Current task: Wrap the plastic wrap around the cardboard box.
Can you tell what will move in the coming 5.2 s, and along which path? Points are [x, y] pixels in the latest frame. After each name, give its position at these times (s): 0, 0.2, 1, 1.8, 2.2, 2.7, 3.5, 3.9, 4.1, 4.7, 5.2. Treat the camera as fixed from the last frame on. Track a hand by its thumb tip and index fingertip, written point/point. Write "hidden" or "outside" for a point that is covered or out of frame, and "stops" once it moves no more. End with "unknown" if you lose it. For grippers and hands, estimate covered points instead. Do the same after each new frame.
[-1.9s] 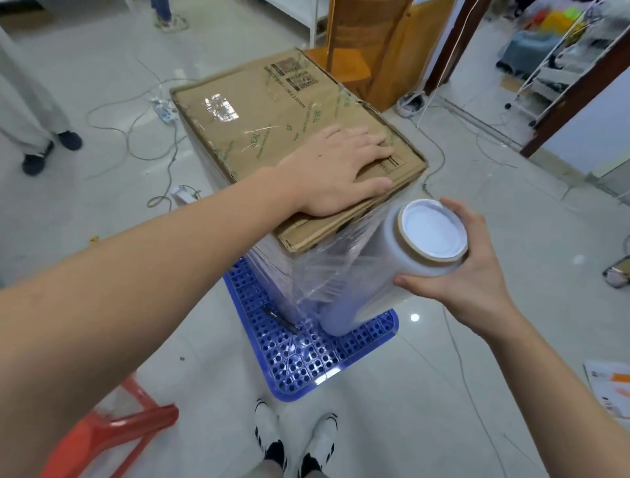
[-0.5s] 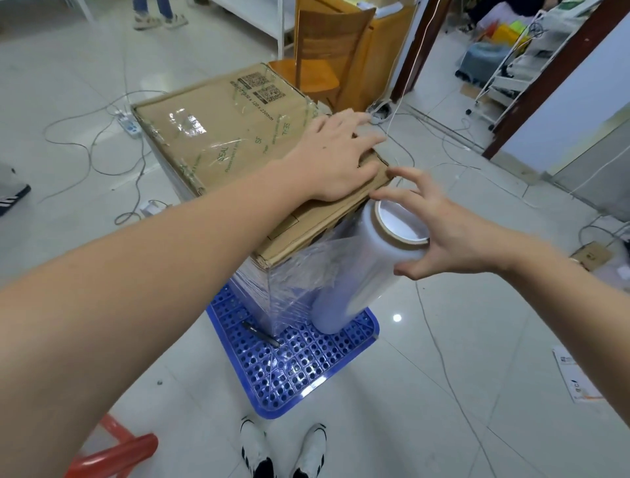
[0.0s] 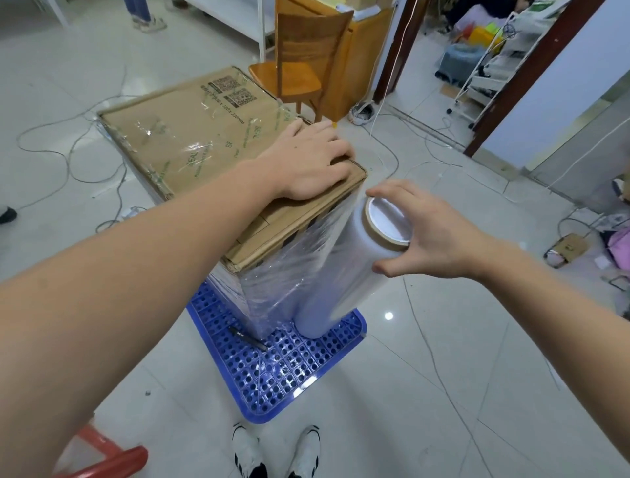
roll of clear plastic stretch wrap: [352, 266] [366, 260] [372, 261] [389, 262] [397, 262] [399, 246] [397, 243] [406, 238] [413, 235] [416, 219] [422, 213]
left hand: [352, 162]/[349, 159] [354, 167]/[352, 164] [362, 179]/[364, 173] [367, 177]/[362, 177] [364, 175]/[357, 181] [365, 174]/[359, 181] [365, 174]/[361, 180] [367, 164]/[347, 130] [360, 166]/[337, 135] [358, 166]/[338, 139] [356, 168]/[339, 145]
right hand: [378, 267]/[366, 193] [386, 256]/[394, 182] [415, 269]/[378, 190] [401, 270]/[385, 199] [406, 270]/[404, 202] [397, 251]/[406, 190] [424, 257]/[405, 168] [419, 249]/[395, 179] [420, 248]/[398, 180] [421, 235]/[409, 166] [424, 225]/[426, 159]

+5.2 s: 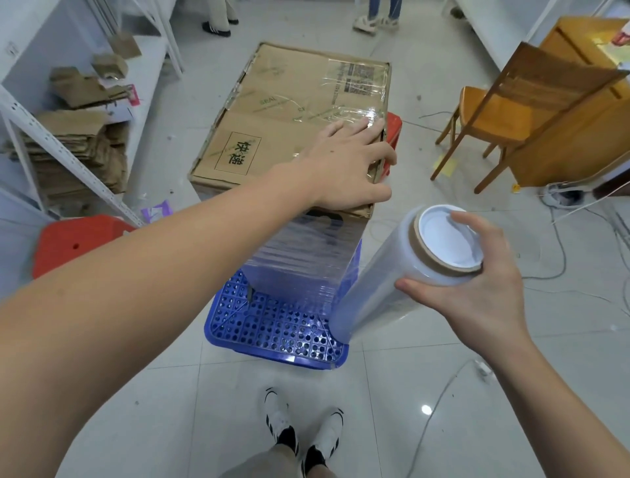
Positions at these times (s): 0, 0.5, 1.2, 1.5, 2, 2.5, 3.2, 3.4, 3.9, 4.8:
roll of clear plastic stretch wrap: [402, 272] [405, 248] [410, 251] [413, 247] [446, 246] [425, 201] [420, 209] [423, 203] [431, 205] [437, 174]
left hand: [386, 188]/[395, 161] [385, 178]/[399, 159] [393, 170]/[399, 139] [402, 155]/[396, 124] [402, 153]/[388, 115] [395, 148]/[386, 115] [395, 149]/[388, 116] [392, 135]/[390, 121] [389, 137]/[383, 119] [386, 137]/[384, 118]
right hand: [398, 287]/[447, 219] [398, 249]/[448, 193] [434, 284]/[436, 182] [430, 265]/[425, 181] [446, 261]/[465, 195] [419, 208]/[440, 149] [450, 219]/[420, 153] [450, 215]/[421, 155] [446, 221]/[412, 151] [439, 178]/[440, 108]

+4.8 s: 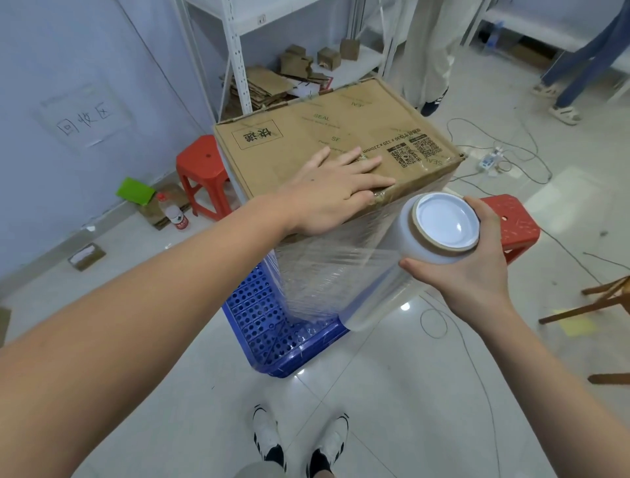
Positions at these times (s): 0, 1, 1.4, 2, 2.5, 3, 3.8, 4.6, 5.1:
roll of clear plastic stretch wrap: [408, 260] [403, 260] [399, 266] [405, 276] [401, 267] [399, 266] [445, 230] [445, 230] [457, 239]
left hand: [372, 189]/[394, 176] [346, 220]/[388, 180] [369, 208]/[392, 182] [392, 174]/[415, 159] [406, 178]/[415, 159] [406, 175]/[416, 156] [407, 178]/[416, 161] [445, 163]/[452, 151] [442, 165]/[450, 153]
right hand: [405, 264]/[457, 202] [394, 275]/[443, 204] [400, 295]/[431, 208] [426, 306]/[410, 214] [414, 281]/[434, 202] [416, 261]/[467, 203] [434, 242]/[474, 183] [452, 251]/[469, 169] [460, 255]/[489, 185]

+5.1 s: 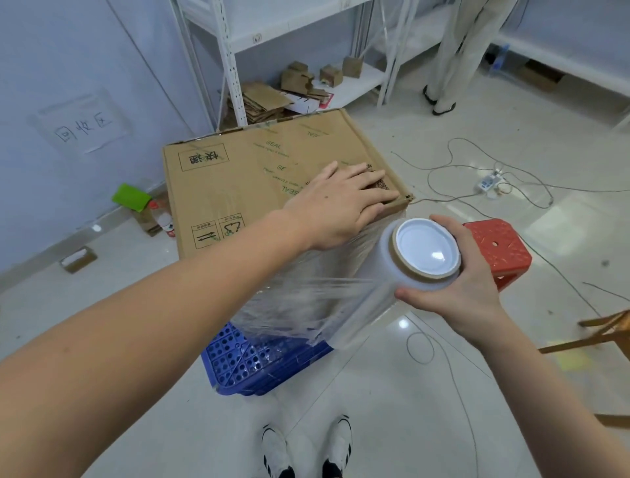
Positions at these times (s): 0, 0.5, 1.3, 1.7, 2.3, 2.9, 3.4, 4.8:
roll of clear plastic stretch wrap: [394, 280] [415, 280] [418, 265] [411, 265] [437, 247] [439, 223] [449, 232] [427, 201]
left hand: [383, 201]/[397, 188] [385, 201]/[399, 188] [398, 189]/[397, 181] [393, 190]/[408, 179] [392, 188]/[407, 183] [392, 183]/[405, 176] [409, 179]/[400, 183] [406, 174]/[396, 161]
right hand: [397, 296]/[427, 225] [406, 285]/[464, 223] [442, 297]/[437, 202] [427, 290]/[425, 209] [441, 266]/[477, 194] [437, 243]/[455, 176] [468, 254]/[450, 167] [445, 210]/[442, 142]

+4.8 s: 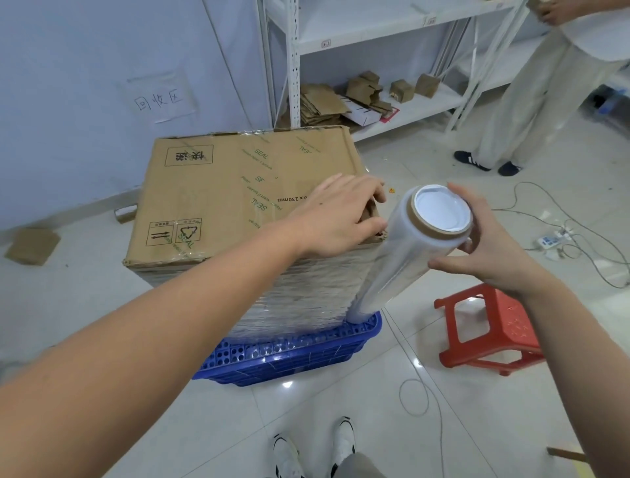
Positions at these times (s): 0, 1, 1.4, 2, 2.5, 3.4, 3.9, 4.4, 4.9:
roll of clear plastic stretch wrap: [411, 250] [418, 220] [407, 209] [396, 208] [401, 200] [415, 183] [399, 175] [408, 180] [401, 168]
left hand: [386, 216]/[383, 199] [373, 166]/[349, 144] [373, 167]/[349, 145] [361, 163]/[350, 141] [357, 152]/[347, 140] [357, 150]/[335, 133] [350, 149]/[336, 133] [351, 148]/[337, 132] [357, 136]/[314, 123]
right hand: [428, 266]/[444, 190] [418, 224]/[428, 164] [405, 215]/[420, 156] [413, 215]/[389, 148] [420, 206]/[374, 154] [421, 195]/[396, 138] [408, 190]/[380, 138] [426, 176]/[375, 142] [417, 169]/[366, 130]

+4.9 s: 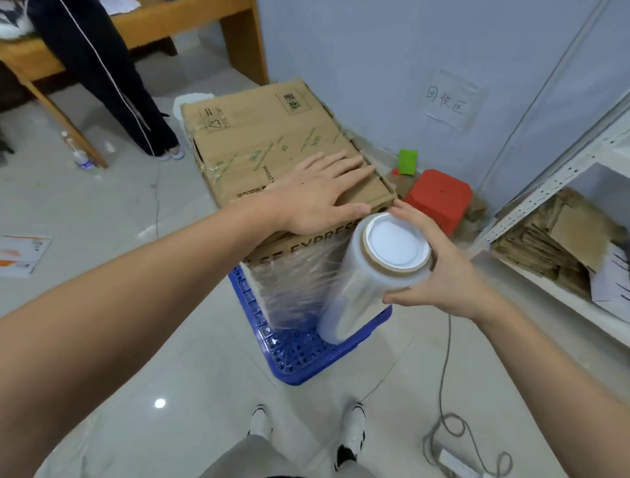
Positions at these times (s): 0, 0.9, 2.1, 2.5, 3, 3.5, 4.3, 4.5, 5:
roll of clear plastic stretch wrap: [372, 276] [394, 262] [389, 263] [385, 265] [418, 257] [415, 250] [410, 242] [410, 242] [429, 238]
left hand: [370, 202]/[371, 162] [360, 185]/[361, 161] [361, 186]/[361, 161] [361, 186]/[362, 160] [358, 184]/[361, 160] [359, 186]/[361, 160] [360, 186]/[362, 160] [364, 185]/[360, 165] [380, 164]/[371, 148]
right hand: [384, 298]/[390, 211] [392, 284]/[423, 230] [407, 280]/[419, 195] [397, 286]/[414, 227] [418, 273]/[464, 216] [415, 266]/[449, 202] [424, 246]/[455, 192] [424, 243]/[451, 190] [436, 256]/[444, 190]

